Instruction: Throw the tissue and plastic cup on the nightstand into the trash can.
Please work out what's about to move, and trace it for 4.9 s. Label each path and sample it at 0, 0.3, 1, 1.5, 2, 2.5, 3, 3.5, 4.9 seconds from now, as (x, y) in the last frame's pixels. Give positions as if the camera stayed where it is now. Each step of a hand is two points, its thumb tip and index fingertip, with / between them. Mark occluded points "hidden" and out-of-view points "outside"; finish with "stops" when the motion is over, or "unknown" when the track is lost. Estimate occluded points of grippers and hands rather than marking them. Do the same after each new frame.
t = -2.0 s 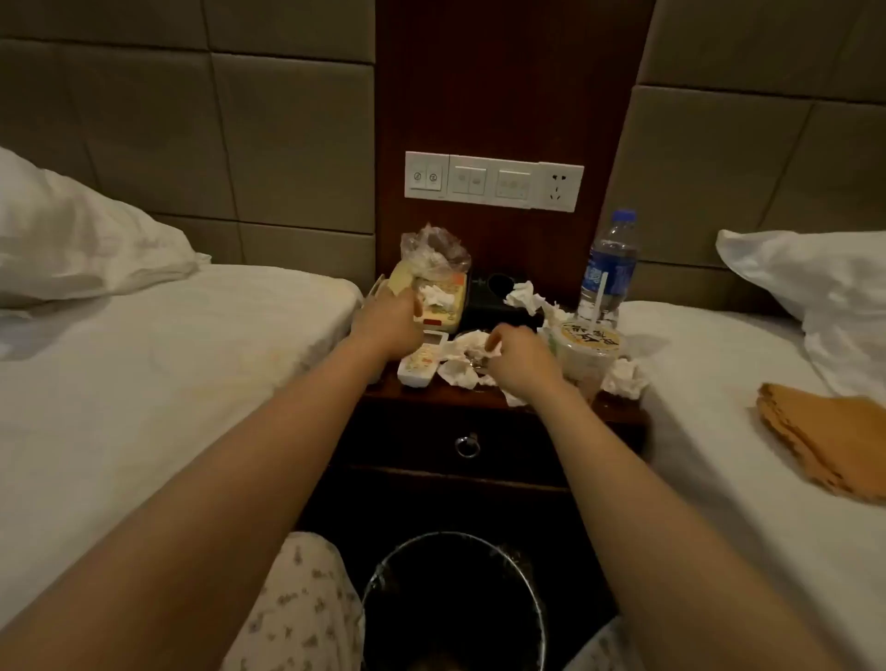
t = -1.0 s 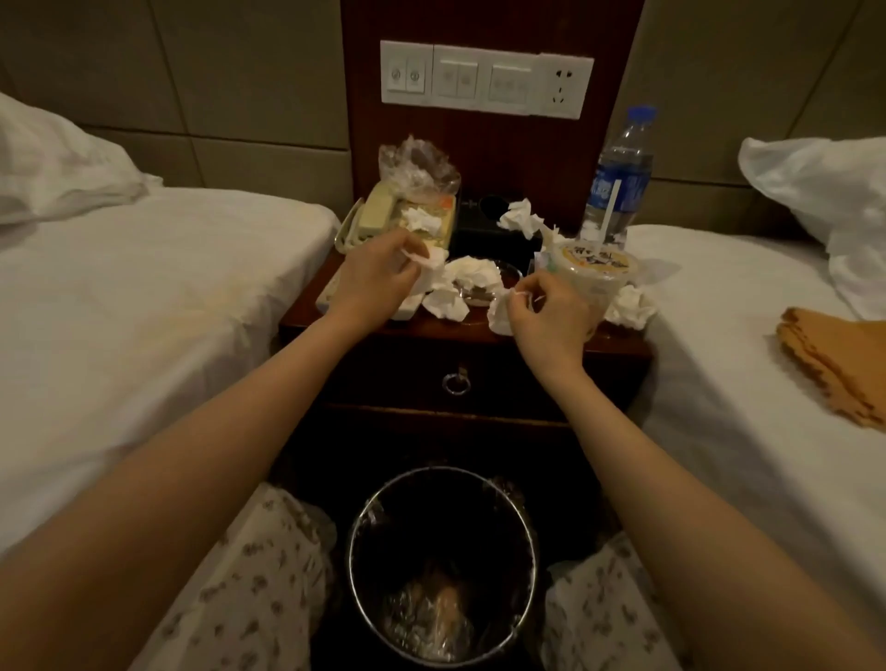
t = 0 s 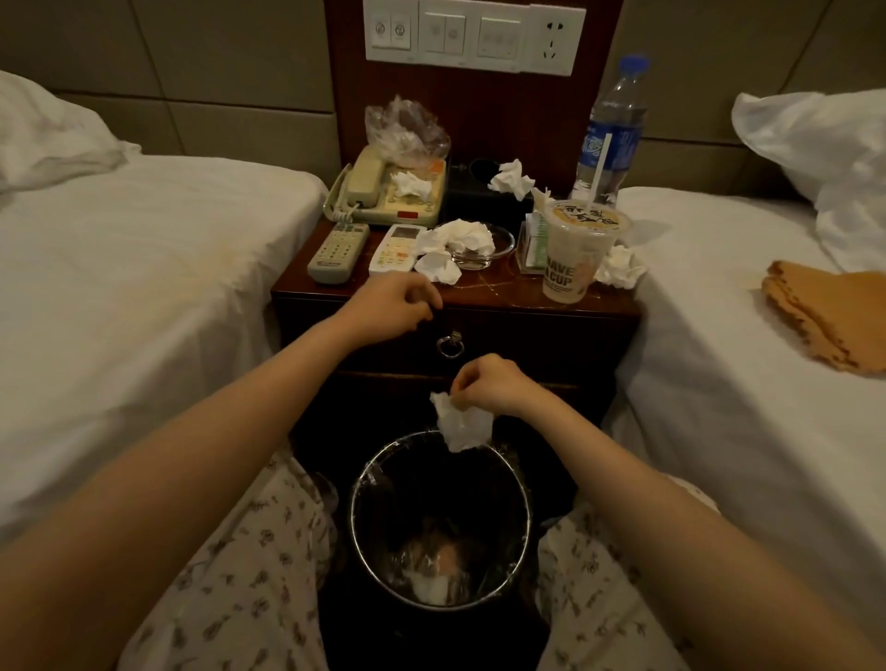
crumpled white tissue: (462, 423) (452, 518) hidden hidden hidden hidden hidden hidden hidden
crumpled white tissue: (436, 264) (445, 266) (420, 257) (436, 425) (443, 559) hidden hidden hidden hidden
crumpled white tissue: (465, 237) (465, 237) (450, 233) (472, 293) (468, 423) hidden hidden hidden hidden
crumpled white tissue: (620, 267) (620, 267) (620, 267) (620, 267) (620, 267) (616, 263) (613, 255) (543, 332) hidden
plastic cup with straw: (576, 252) (576, 252) (576, 252) (576, 252) (576, 252) (576, 247) (572, 246) (507, 304) (409, 535)
left hand: (426, 305)/(440, 305) (445, 254)/(434, 222) (414, 232)/(417, 226) (438, 406)/(451, 399) (480, 291)/(498, 280) (574, 260)/(536, 202) (585, 266)/(541, 213) (514, 325)/(478, 270) (461, 351)/(467, 343)
right hand: (454, 398)/(447, 401) (461, 313)/(454, 317) (476, 226)/(467, 217) (482, 282)/(479, 275) (485, 402)/(470, 388) (624, 269)/(627, 252) (622, 245)/(617, 242) (550, 298)/(537, 305) (503, 357)/(491, 363)

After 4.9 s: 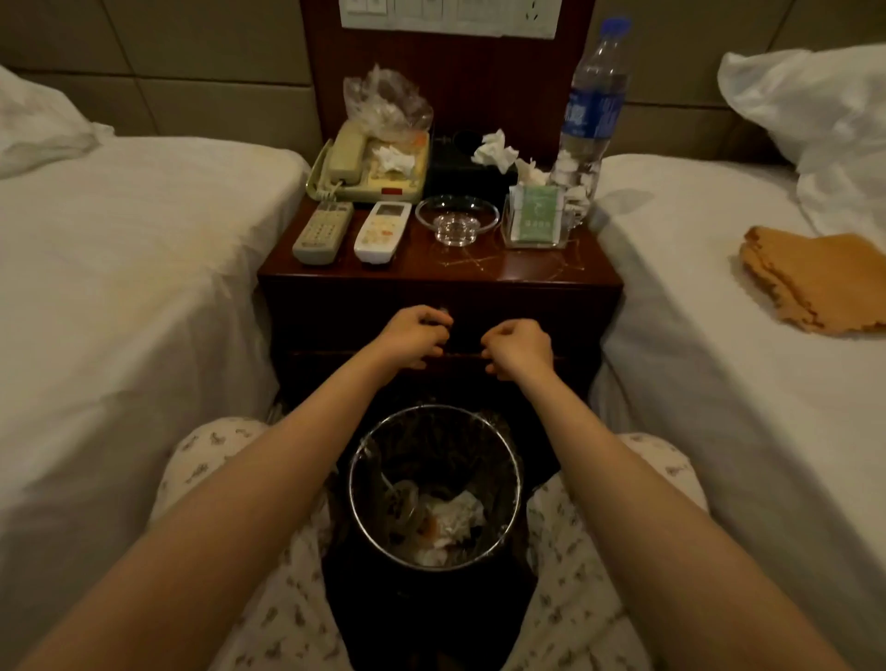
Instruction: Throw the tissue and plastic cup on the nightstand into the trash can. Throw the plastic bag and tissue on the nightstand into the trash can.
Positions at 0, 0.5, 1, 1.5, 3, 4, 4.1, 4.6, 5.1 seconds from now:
crumpled white tissue: (494, 151) (494, 151) (488, 159) (483, 126) (496, 272) (483, 456) hidden hidden hidden
crumpled white tissue: (393, 159) (393, 159) (399, 157) (408, 158) (386, 192) (397, 454) (406, 482) (406, 482) hidden
clear plastic bag: (386, 104) (386, 104) (386, 104) (383, 102) (431, 236) (429, 531) stops
left hand: (447, 329)/(453, 321) (438, 186)/(448, 180) (393, 155)/(397, 141) (404, 161)/(410, 153) (404, 224)/(421, 207) (412, 428)/(409, 413) (411, 430)/(405, 412) (458, 290)/(466, 282) (515, 158)/(523, 147)
right hand: (489, 333)/(477, 339) (495, 155)/(484, 154) (476, 164)/(476, 136) (497, 119)/(477, 111) (451, 243)/(452, 247) (463, 446)/(457, 428) (455, 446)/(452, 426) (512, 250)/(497, 243) (561, 156)/(616, 148)

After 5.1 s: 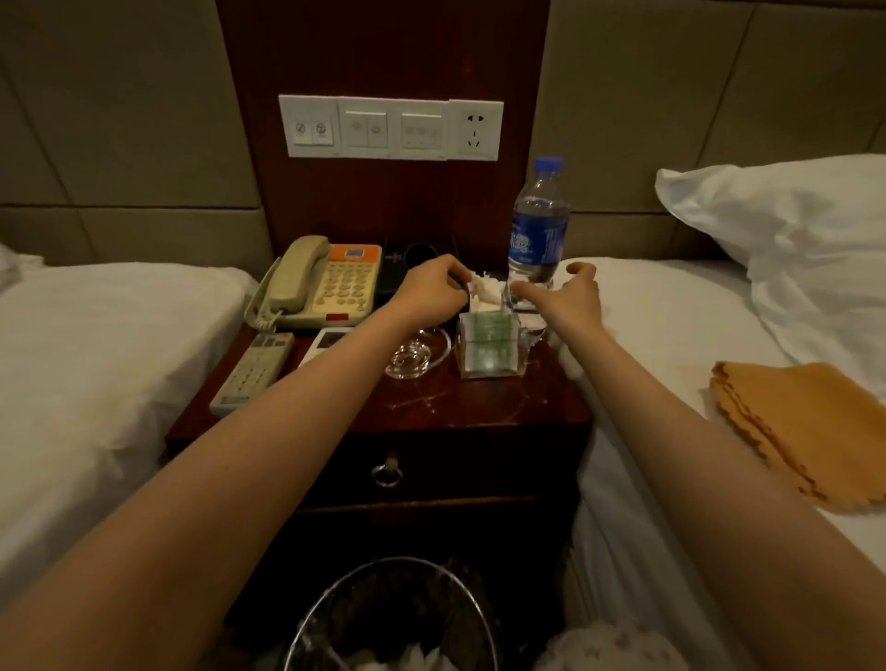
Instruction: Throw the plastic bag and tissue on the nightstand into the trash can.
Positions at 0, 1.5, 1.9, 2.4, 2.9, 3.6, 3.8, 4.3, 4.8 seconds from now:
crumpled white tissues: (485, 292) (490, 268) (479, 251) (445, 266) (396, 413) (385, 614) (386, 629) outside outside
white remote control: (325, 344) (325, 344) (325, 344) (325, 344) (325, 344) (325, 344) (325, 344) (325, 344) (315, 372)
water bottle with blue label: (536, 242) (556, 254) (539, 252) stops
left hand: (461, 289)/(469, 276) (492, 277)/(493, 268) (484, 262)/(484, 246) (454, 276)/(448, 260) (401, 429)/(415, 386) (347, 648)/(353, 587) (350, 657)/(359, 597) (341, 617)/(361, 578) (231, 363)/(262, 334)
right hand: (510, 282)/(567, 268) (532, 273)/(547, 257) (515, 274)/(534, 255) (517, 268)/(562, 239) (383, 380)/(368, 377) (400, 588)/(393, 586) (384, 609)/(392, 583) (384, 587)/(388, 578) (316, 379)/(318, 369)

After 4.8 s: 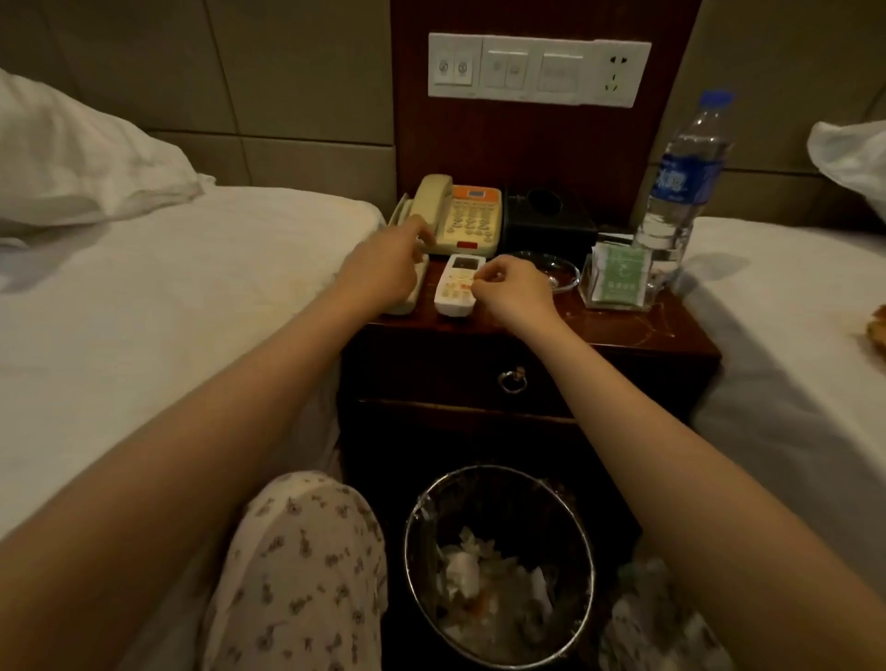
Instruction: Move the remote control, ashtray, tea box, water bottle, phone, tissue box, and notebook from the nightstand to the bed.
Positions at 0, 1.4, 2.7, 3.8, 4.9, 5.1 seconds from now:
grey remote control: (410, 288) (346, 230) (275, 229) (262, 220) stops
white remote control: (458, 284) (394, 193) (293, 199) (280, 197) stops
left hand: (408, 257)/(431, 237) (330, 231)/(341, 189) (280, 216)/(296, 195) (370, 204)/(373, 175) (573, 294)/(535, 249) (567, 297)/(533, 249)
right hand: (474, 280)/(472, 275) (401, 210)/(426, 178) (310, 201)/(320, 186) (425, 182)/(414, 161) (589, 274)/(668, 244) (595, 274)/(677, 250)

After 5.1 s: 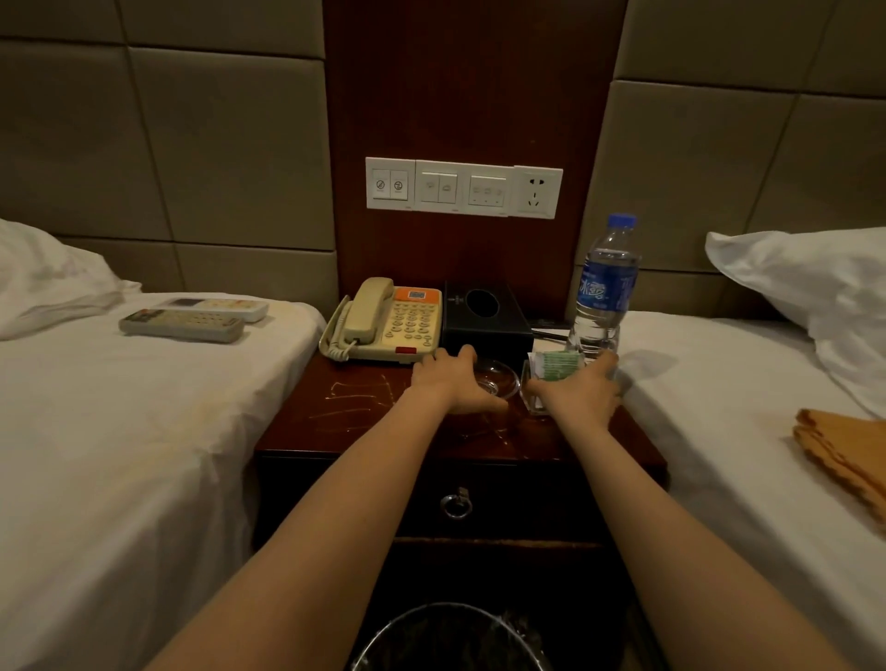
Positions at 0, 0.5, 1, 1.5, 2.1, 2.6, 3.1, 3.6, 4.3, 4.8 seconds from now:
glass ashtray: (491, 379) (414, 332) (182, 329) (113, 331) (106, 346) (87, 339) stops
clear box of green tea bags: (551, 376) (483, 340) (270, 307) (172, 317) (158, 333) (167, 329) stops
water bottle with blue label: (604, 293) (604, 293) (604, 293) (604, 293) (604, 293) (604, 293) (604, 293) (605, 302) (608, 299) (586, 260)
left hand: (506, 404)/(471, 353) (435, 350)/(386, 290) (207, 342)/(140, 290) (139, 341)/(53, 291) (137, 351)/(72, 295) (130, 293)/(116, 236) (378, 282)/(366, 250) (524, 327)/(513, 300) (578, 346)/(559, 310) (584, 307)/(538, 263)
right hand: (532, 379)/(606, 352) (463, 343)/(529, 314) (258, 313)/(324, 270) (159, 337)/(220, 279) (146, 346)/(201, 289) (206, 324)/(255, 268) (418, 307)/(449, 267) (595, 316)/(624, 302) (579, 306)/(605, 304) (554, 250)/(575, 265)

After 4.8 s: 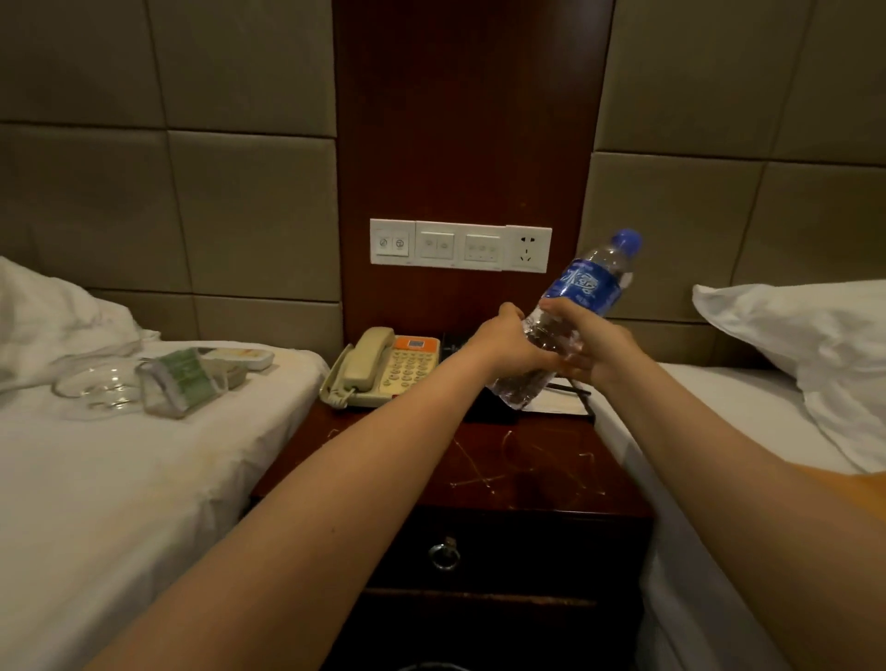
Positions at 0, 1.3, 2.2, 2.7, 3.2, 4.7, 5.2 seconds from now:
water bottle with blue label: (563, 318) outside outside outside stops
beige corded telephone: (385, 369) (385, 369) (385, 369) (385, 369) (385, 369) (378, 365) (361, 368)
left hand: (564, 361)/(523, 318) outside outside outside (217, 351)/(228, 349) (319, 373)/(312, 378) (295, 372)/(294, 383)
right hand: (535, 308)/(558, 320) outside outside (76, 374)/(53, 380) (301, 370)/(283, 363) (412, 368)/(414, 383) (410, 372)/(393, 379)

